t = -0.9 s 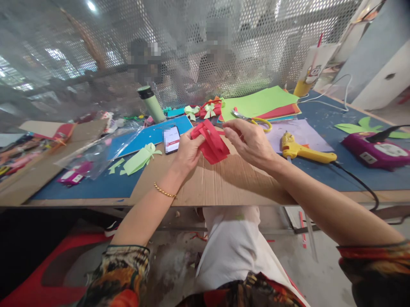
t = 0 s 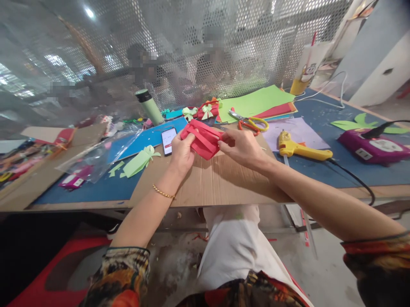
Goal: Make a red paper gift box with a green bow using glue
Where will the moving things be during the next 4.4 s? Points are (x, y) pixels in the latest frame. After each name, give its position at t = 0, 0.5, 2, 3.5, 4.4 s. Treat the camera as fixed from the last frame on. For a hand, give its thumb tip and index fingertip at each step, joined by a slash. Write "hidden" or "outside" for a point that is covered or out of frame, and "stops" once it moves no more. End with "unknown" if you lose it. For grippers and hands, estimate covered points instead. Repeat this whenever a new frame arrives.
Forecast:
red paper gift box: (204, 140) (203, 140) (206, 143) (210, 136) (214, 132)
left hand: (199, 128)/(193, 129) (199, 126)/(193, 126) (207, 132)/(197, 131) (217, 138)/(213, 136) (206, 129)/(210, 131)
right hand: (219, 144)/(220, 146) (221, 142)/(221, 141) (219, 146)/(211, 136) (225, 135)/(220, 134) (229, 135)/(225, 132)

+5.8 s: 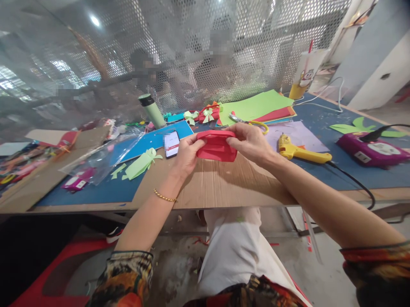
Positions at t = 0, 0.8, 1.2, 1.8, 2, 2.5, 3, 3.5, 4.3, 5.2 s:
red paper gift box: (216, 146) (220, 153) (222, 155) (222, 154) (222, 156) (222, 156) (218, 151) (219, 152) (220, 170) (221, 173)
left hand: (209, 140)/(210, 136) (215, 144)/(210, 133) (219, 144)/(213, 133) (219, 144)/(215, 143) (220, 145)/(213, 147) (219, 145)/(217, 145) (214, 139)/(211, 140) (216, 138)/(212, 141) (220, 155)/(214, 157) (219, 156)/(217, 160)
right hand: (228, 141)/(221, 136) (216, 144)/(219, 138) (215, 142)/(219, 138) (216, 140)/(219, 137) (216, 139)/(219, 137) (218, 132)/(226, 142) (216, 142)/(230, 147) (219, 136)/(229, 142) (213, 145)/(219, 148) (225, 150)/(217, 152)

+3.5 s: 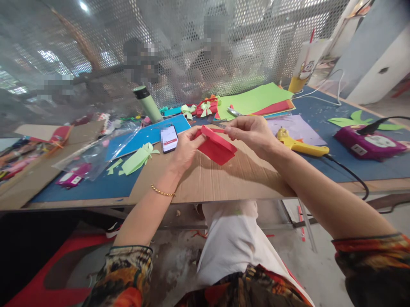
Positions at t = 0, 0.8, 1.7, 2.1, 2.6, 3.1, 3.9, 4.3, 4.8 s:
red paper gift box: (217, 146) (218, 164) (219, 168) (219, 167) (218, 167) (220, 157) (219, 143) stops
left hand: (214, 131)/(209, 135) (217, 150)/(212, 151) (217, 150)/(214, 155) (215, 147)/(207, 151) (216, 148)/(205, 152) (214, 140)/(210, 147) (209, 132)/(212, 128) (211, 135)/(211, 132) (213, 134)/(217, 134)
right hand: (216, 130)/(227, 136) (211, 139)/(217, 142) (223, 144)/(214, 147) (222, 141)/(214, 146) (219, 142)/(215, 150) (218, 132)/(214, 131) (219, 129)/(221, 135) (220, 127)/(225, 137) (223, 128)/(228, 139)

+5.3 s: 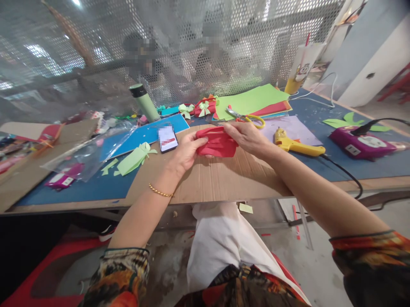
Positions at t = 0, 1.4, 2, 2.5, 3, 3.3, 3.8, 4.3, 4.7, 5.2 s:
left hand: (211, 138)/(213, 130) (217, 139)/(214, 134) (214, 143)/(212, 135) (224, 150)/(218, 132) (224, 147)/(219, 135) (224, 146)/(218, 135) (223, 139)/(217, 131) (221, 133)/(216, 132) (214, 137)/(212, 132) (214, 135)/(212, 131)

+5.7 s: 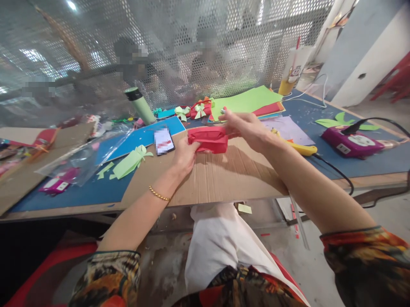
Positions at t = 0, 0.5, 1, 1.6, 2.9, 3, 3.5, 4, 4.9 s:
red paper gift box: (208, 140) (216, 148) (216, 149) (216, 151) (218, 152) (216, 151) (218, 148) (222, 151) (221, 149)
left hand: (209, 137)/(206, 135) (215, 143)/(214, 141) (215, 143)/(214, 142) (214, 148)/(214, 145) (212, 150)/(210, 135) (211, 148)/(208, 136) (214, 148)/(210, 133) (217, 154)/(216, 134) (221, 153)/(219, 135)

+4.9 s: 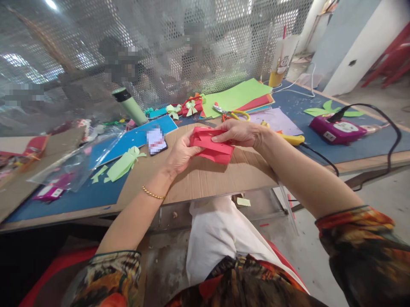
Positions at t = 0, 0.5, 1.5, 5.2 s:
red paper gift box: (212, 145) (207, 144) (204, 150) (197, 147)
left hand: (211, 149)/(209, 131) (203, 143)/(200, 133) (196, 154)/(194, 141) (144, 164)/(141, 162)
right hand: (207, 146)/(207, 141) (204, 140)/(207, 141) (213, 125)/(215, 129) unknown

